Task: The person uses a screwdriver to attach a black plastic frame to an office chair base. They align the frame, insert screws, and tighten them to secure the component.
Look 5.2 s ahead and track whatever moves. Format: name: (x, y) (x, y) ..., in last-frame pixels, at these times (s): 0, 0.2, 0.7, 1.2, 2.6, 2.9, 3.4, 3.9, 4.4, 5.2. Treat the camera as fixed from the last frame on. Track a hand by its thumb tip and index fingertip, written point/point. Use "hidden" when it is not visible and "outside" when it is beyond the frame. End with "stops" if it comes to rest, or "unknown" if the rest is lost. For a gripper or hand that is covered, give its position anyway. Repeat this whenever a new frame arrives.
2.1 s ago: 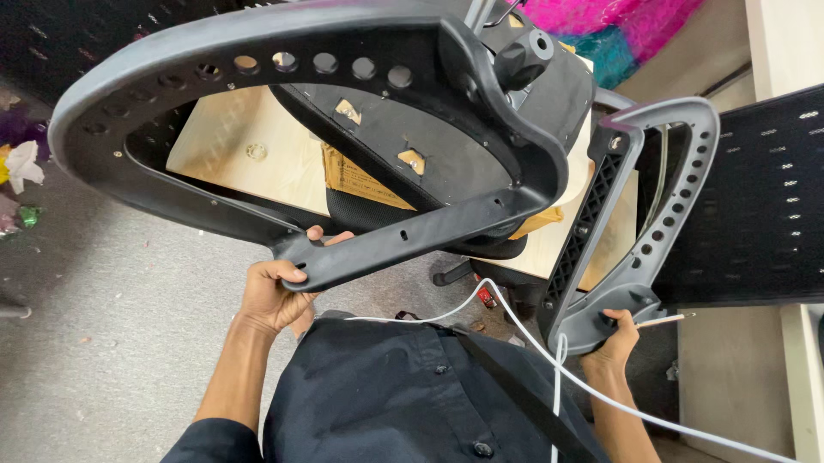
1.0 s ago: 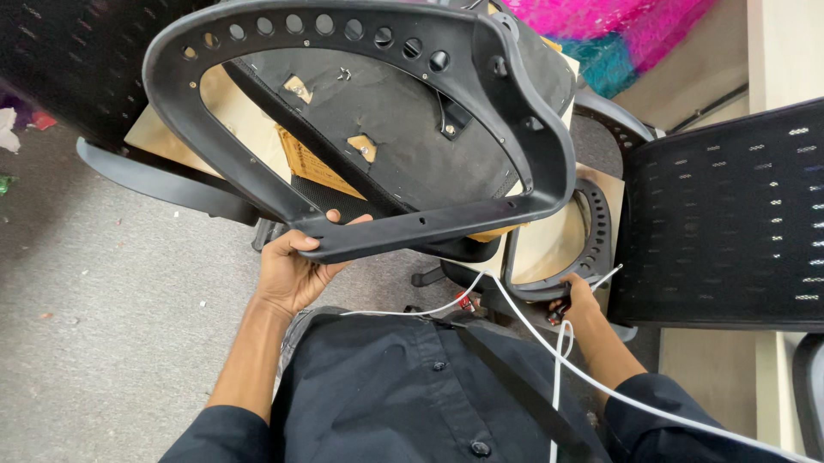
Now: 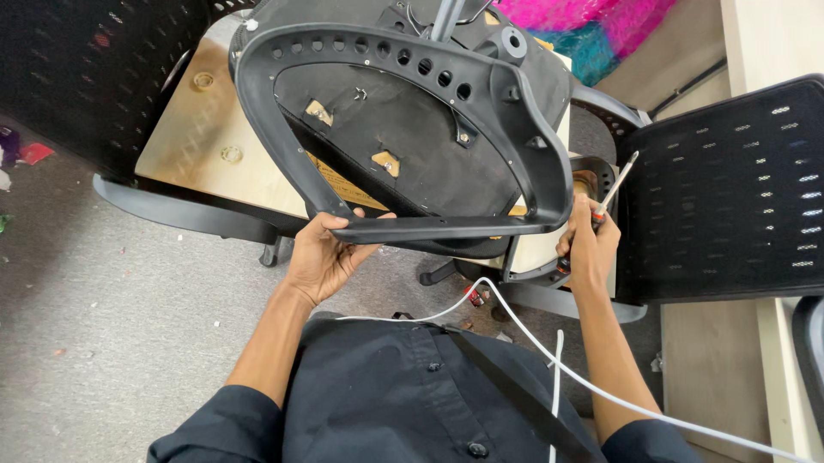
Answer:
black plastic armrest frame with holes: (415, 62) (404, 70) (372, 87) (372, 84) stops
red and black screwdriver: (597, 216) (602, 212) (522, 191) (502, 188) (530, 210) (550, 250) (541, 250) stops
left hand: (342, 216)/(361, 219) (331, 213)/(354, 221) (263, 199)/(315, 207) (242, 183)/(277, 188) (475, 215)/(472, 197) stops
right hand: (584, 195)/(570, 205) (608, 193)/(582, 184) (519, 200)/(516, 173) (504, 199)/(500, 178) (532, 232)/(532, 194) (568, 270)/(559, 244) (545, 262)/(541, 246) (537, 260)/(524, 240) (540, 252)/(543, 234) (563, 268)/(536, 242)

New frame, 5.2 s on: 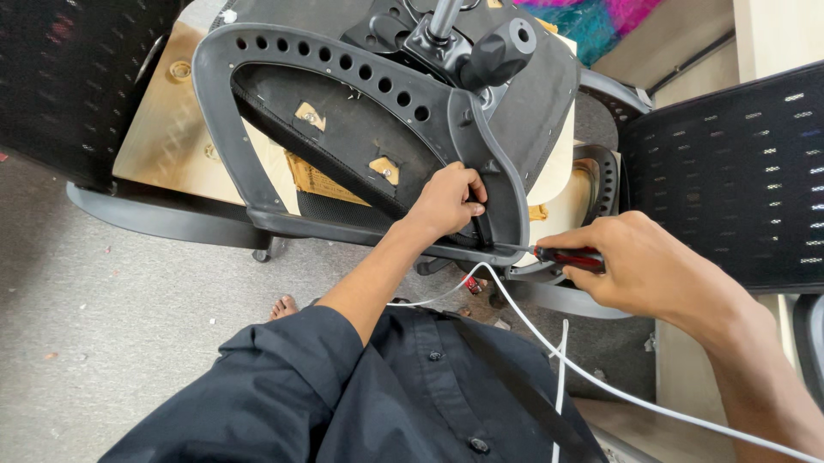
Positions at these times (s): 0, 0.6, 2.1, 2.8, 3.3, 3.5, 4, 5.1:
right hand: (575, 275)/(546, 247) (555, 251)/(556, 221) (553, 264)/(557, 236) (553, 266)/(549, 238) (568, 254)/(568, 244) (559, 259)/(569, 239) (556, 244)/(566, 239) (569, 237)/(568, 205)

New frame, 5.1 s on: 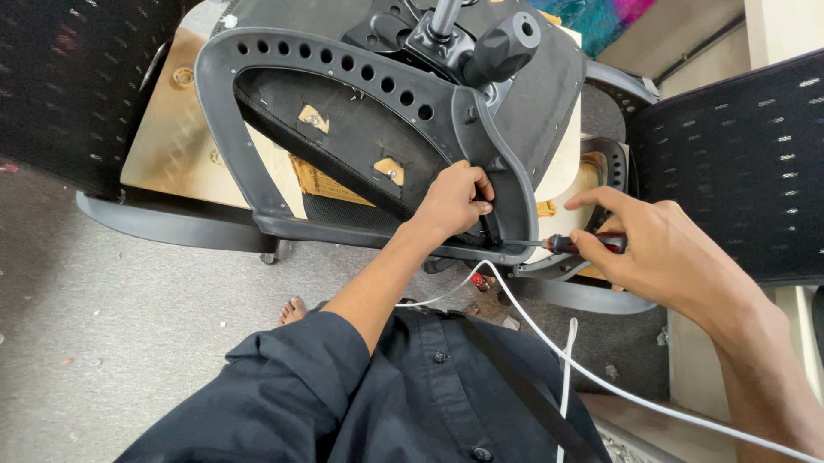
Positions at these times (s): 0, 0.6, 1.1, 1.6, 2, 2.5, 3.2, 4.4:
right hand: (579, 239)/(578, 206) (567, 254)/(582, 223) (568, 252)/(579, 209) (570, 241)/(579, 238) (559, 254)/(574, 233) (564, 246)/(576, 232) (560, 240)/(567, 225) (566, 256)/(578, 203)

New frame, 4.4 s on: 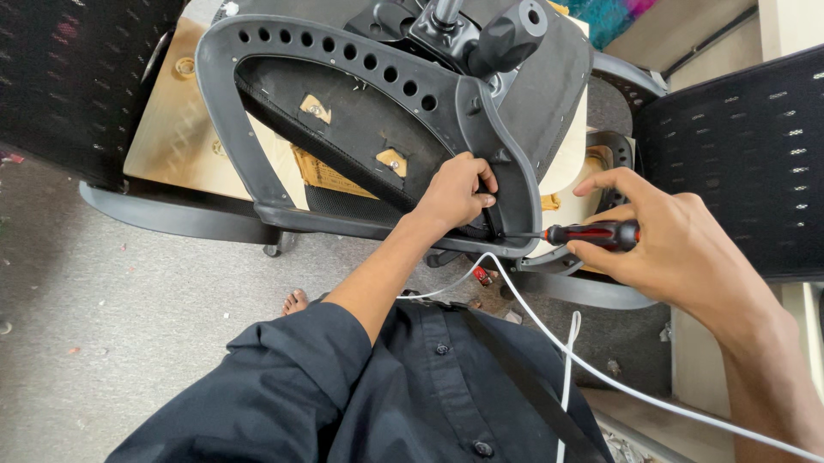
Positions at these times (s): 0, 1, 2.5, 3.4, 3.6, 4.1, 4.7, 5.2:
left hand: (492, 205)/(490, 189) (492, 204)/(490, 188) (492, 204)/(488, 189) (487, 202)/(484, 186) (486, 197)/(482, 183) (485, 213)/(482, 183) (492, 218)/(492, 215) (481, 209)/(490, 209)
right hand: (570, 246)/(582, 193) (566, 244)/(573, 206) (571, 248)/(568, 187) (575, 261)/(574, 230) (568, 238)/(587, 227) (563, 248)/(580, 222) (582, 252)/(590, 219) (585, 246)/(596, 226)

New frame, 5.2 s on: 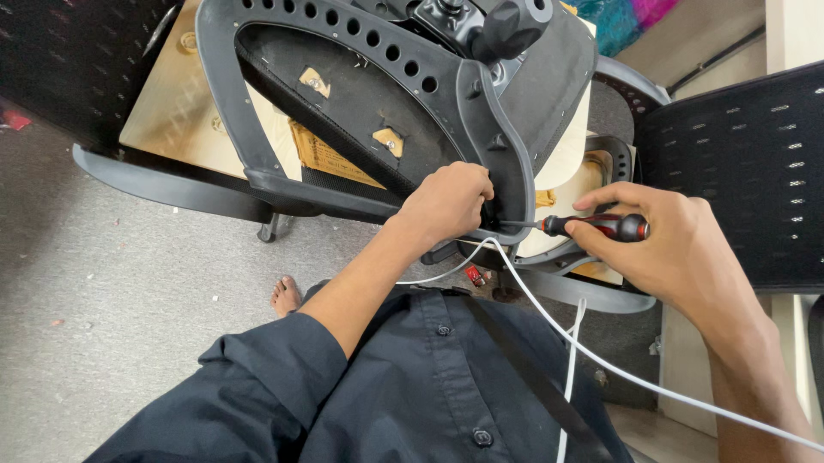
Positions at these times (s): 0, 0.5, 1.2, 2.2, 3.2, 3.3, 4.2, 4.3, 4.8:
black plastic armrest frame with holes: (382, 46) (381, 47) (381, 46) (382, 45) (378, 46) (378, 46) (375, 46) (380, 45) (435, 52)
red and black screwdriver: (564, 225) (565, 226) (579, 213) (561, 185) (554, 181) (553, 181) (549, 184) (546, 184) (537, 190)
left hand: (476, 198)/(485, 198) (479, 203)/(486, 200) (488, 217)/(490, 199) (483, 205)/(487, 199) (350, 74)/(348, 74) (349, 75)/(349, 73) (330, 180)/(334, 184) (321, 180)/(326, 182) (315, 147)/(330, 153)
right hand: (577, 235)/(589, 216) (574, 228)/(584, 219) (595, 212)/(598, 205) (573, 178)/(574, 172) (564, 176)/(568, 169) (564, 176)/(566, 170) (561, 180)/(564, 173) (557, 182)/(562, 173) (542, 196)/(559, 176)

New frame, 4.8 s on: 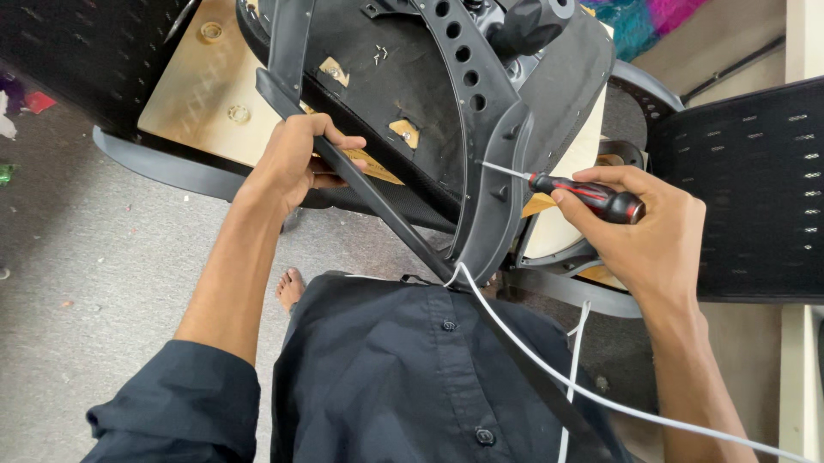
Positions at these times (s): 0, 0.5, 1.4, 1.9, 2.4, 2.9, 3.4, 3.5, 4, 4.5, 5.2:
black plastic armrest frame with holes: (458, 42) (453, 53) (440, 60) stops
red and black screwdriver: (555, 186) (531, 212) (528, 220) (530, 218) (533, 219) (532, 218) (530, 218) (529, 216) (520, 215) stops
left hand: (333, 134)/(347, 141) (323, 142)/(334, 145) (330, 138)/(247, 77) (356, 141)/(340, 92) (456, 183)/(451, 168) (457, 183)/(449, 177) stops
right hand: (560, 192)/(578, 173) (536, 214)/(550, 196) (531, 226)/(543, 203) (538, 222)/(549, 201) (539, 219)/(550, 202) (540, 217)/(553, 201) (537, 219)/(550, 201) (532, 217)/(545, 194) (533, 234)/(521, 216) (509, 253)/(510, 202) (529, 231)/(521, 207)

